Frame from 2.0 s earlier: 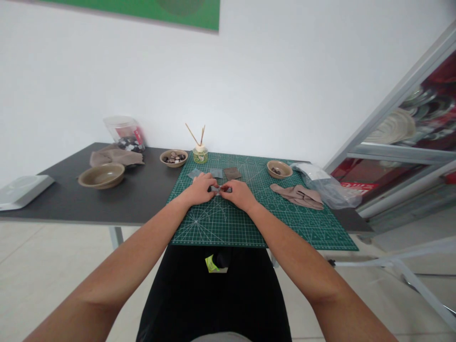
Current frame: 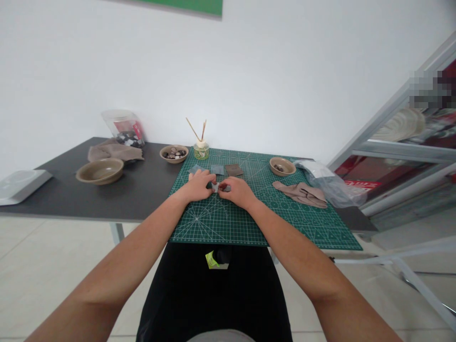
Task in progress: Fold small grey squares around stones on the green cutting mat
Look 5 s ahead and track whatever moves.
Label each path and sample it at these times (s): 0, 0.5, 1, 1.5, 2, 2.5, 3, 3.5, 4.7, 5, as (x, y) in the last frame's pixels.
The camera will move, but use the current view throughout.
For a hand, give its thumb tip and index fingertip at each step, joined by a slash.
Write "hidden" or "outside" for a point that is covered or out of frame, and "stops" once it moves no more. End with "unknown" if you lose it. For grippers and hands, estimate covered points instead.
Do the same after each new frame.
small grey sandpaper square: (216, 187) (216, 188) (214, 188) (213, 187) (214, 187) (223, 187) stops
left hand: (212, 190)/(214, 187) (213, 190)/(214, 187) (214, 190)/(213, 186) (214, 190)/(212, 186) (214, 190)/(212, 186) (222, 190)/(221, 188) (224, 190)/(224, 186) stops
right hand: (219, 193)/(219, 190) (219, 193)/(219, 190) (217, 191)/(217, 189) (215, 191)/(215, 188) (216, 191)/(216, 188) (229, 189)/(229, 187) stops

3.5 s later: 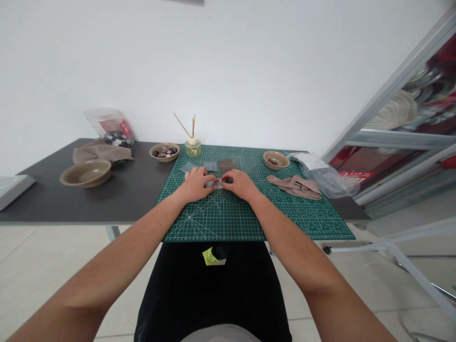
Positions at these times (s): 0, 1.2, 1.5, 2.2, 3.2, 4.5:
small grey sandpaper square: (217, 184) (216, 184) (218, 183) (218, 183) (215, 183) (247, 158)
left hand: (217, 187)/(217, 182) (217, 186)/(217, 181) (216, 187)/(218, 181) (217, 187)/(217, 181) (216, 184)/(218, 174) (205, 173)/(200, 174)
right hand: (222, 183)/(221, 182) (221, 186)/(221, 183) (223, 185)/(223, 183) (222, 184)/(221, 183) (218, 183)/(219, 177) (251, 161)/(249, 157)

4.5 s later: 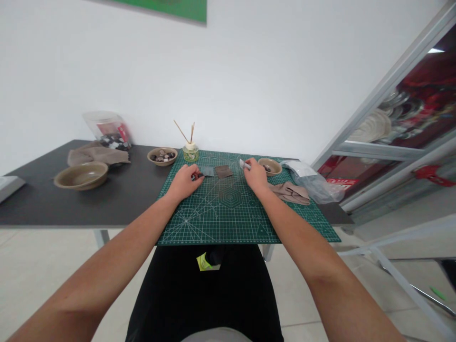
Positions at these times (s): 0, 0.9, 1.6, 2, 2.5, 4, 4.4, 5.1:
brownish sandpaper square with grey back: (223, 172) (217, 170) (220, 167) (219, 170) (214, 177) (206, 175) stops
left hand: (202, 178)/(198, 179) (202, 180)/(197, 181) (202, 180)/(198, 180) (205, 180)/(202, 178) (208, 185)/(210, 183) (208, 181)/(204, 181) (209, 182)/(205, 183) (211, 182)/(205, 182)
right hand: (246, 168)/(244, 164) (222, 177)/(218, 166) (225, 170)/(225, 171) (226, 171)/(226, 170) (212, 185)/(212, 179) (210, 185)/(201, 174) (211, 186)/(204, 174) (213, 186)/(207, 173)

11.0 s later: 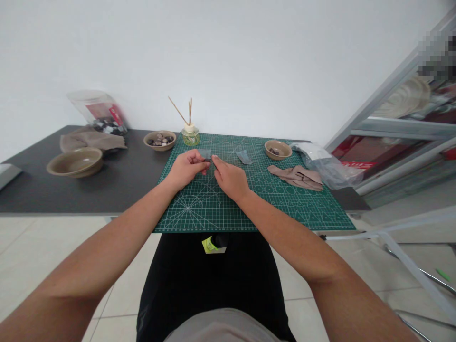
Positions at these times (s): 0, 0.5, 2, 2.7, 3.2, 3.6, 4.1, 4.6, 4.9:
brownish sandpaper square with grey back: (212, 161) (212, 162) (221, 168) stops
right hand: (216, 170)/(211, 156) (218, 169)/(212, 156) (212, 166)/(213, 166) (213, 166)/(213, 166) (213, 166)/(215, 165) (213, 166)/(213, 165) (213, 166)/(214, 167) stops

